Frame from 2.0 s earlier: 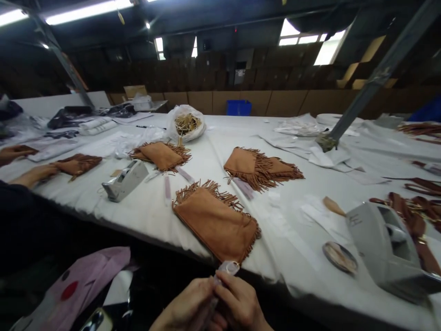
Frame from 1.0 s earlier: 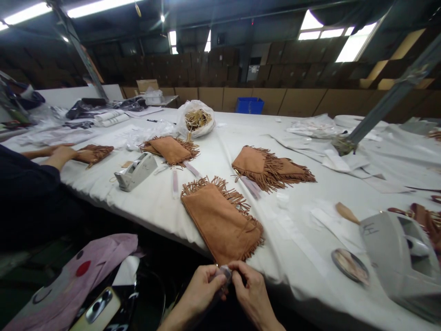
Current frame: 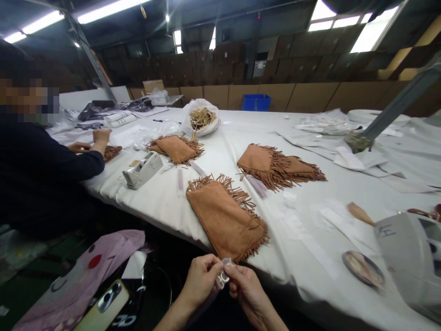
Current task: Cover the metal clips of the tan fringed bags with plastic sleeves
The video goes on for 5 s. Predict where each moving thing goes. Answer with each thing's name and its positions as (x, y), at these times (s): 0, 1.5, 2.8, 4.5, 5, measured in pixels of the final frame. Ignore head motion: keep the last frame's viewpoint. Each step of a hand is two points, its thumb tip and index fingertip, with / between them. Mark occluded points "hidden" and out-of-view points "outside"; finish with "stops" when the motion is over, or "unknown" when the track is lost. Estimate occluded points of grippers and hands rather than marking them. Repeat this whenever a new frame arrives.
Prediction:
left hand: (223, 259)/(221, 270) (195, 267)/(200, 264) (223, 275)/(224, 283) unknown
right hand: (225, 263)/(226, 276) (227, 256)/(228, 267) (234, 261)/(234, 276) outside outside

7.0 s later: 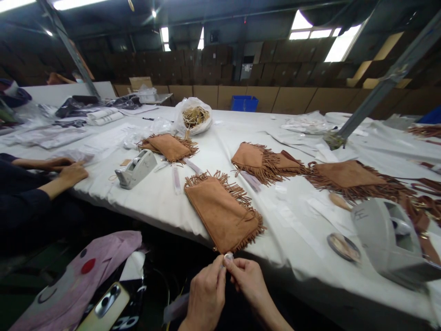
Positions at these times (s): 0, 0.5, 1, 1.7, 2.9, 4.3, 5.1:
tan fringed bag: (223, 213) (224, 214) (226, 215) (227, 214) (228, 206) (228, 205) (224, 206)
small clear plastic sleeve: (228, 258) (229, 263) (228, 261) (228, 259) (237, 258) (240, 259) (244, 253)
left hand: (222, 268)/(226, 256) (229, 259)/(227, 270) (226, 258)/(226, 271) (228, 258)/(226, 272) (221, 235)/(221, 236) (235, 238)/(241, 224) (243, 241)/(244, 239)
right hand: (225, 256)/(229, 272) (228, 262)/(229, 272) (247, 270)/(246, 262) (229, 259)/(228, 249) (235, 233)/(236, 238) (236, 231)/(233, 236) (247, 233)/(244, 236)

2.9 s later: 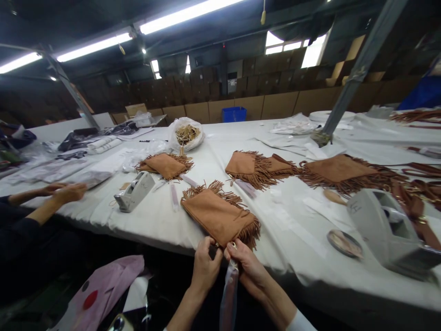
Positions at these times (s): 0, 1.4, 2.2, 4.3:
small clear plastic sleeve: (232, 268) (239, 269) (243, 263) (249, 253)
left hand: (218, 247)/(218, 248) (231, 248)/(236, 233) (241, 251)/(243, 248) (243, 234)/(242, 240)
right hand: (226, 242)/(230, 247) (231, 241)/(230, 246) (243, 241)/(240, 245) (352, 219)/(349, 221)

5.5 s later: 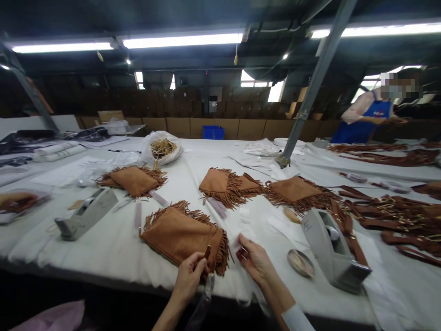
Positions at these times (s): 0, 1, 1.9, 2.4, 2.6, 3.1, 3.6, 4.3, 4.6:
small clear plastic sleeve: hidden (214, 245) (191, 300) (186, 309) (188, 305) (191, 302) (185, 309) (182, 308) (182, 306)
left hand: (207, 258)/(209, 260) (206, 257)/(209, 264) (183, 279)/(198, 305) (193, 292)/(195, 300) (195, 295)/(196, 300) (196, 280)/(198, 295) (193, 278)/(191, 296) (182, 281)/(181, 303) (186, 290)/(180, 309)
right hand: (238, 235)/(242, 240) (213, 239)/(215, 252) (197, 298)/(186, 285) (203, 282)/(193, 271) (205, 282)/(192, 279) (206, 284)/(195, 283) (209, 278)/(208, 283) (189, 287)/(192, 310) (192, 284)/(192, 312)

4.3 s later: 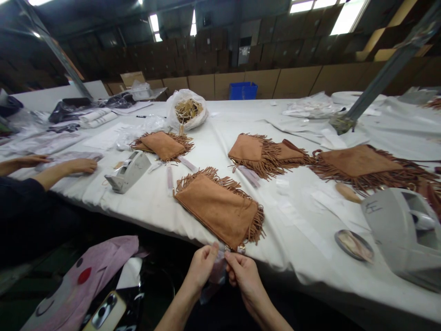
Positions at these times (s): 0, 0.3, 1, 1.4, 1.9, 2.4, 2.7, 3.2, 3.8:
left hand: (218, 243)/(218, 259) (223, 251)/(217, 264) (223, 252)/(218, 261) (221, 250)/(218, 260) (221, 252)/(224, 256) (215, 267)/(223, 254) (213, 273)/(219, 268) (211, 247)/(216, 258) (223, 254)/(222, 265)
right hand: (226, 250)/(228, 267) (229, 248)/(229, 269) (225, 248)/(226, 266) (220, 250)/(222, 265) (220, 250)/(223, 266) (223, 249)/(221, 259) (217, 252)/(220, 263) stops

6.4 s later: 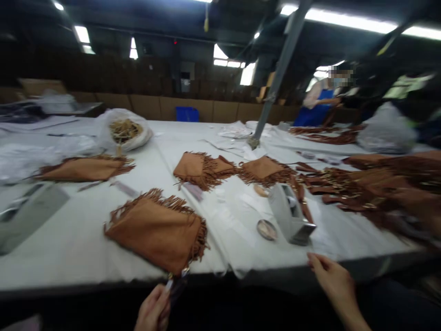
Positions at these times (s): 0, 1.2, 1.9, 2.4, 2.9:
right hand: (305, 254)/(304, 260) (168, 280)/(172, 292) (167, 280)/(171, 298) (171, 285)/(170, 304) (170, 277)/(168, 301)

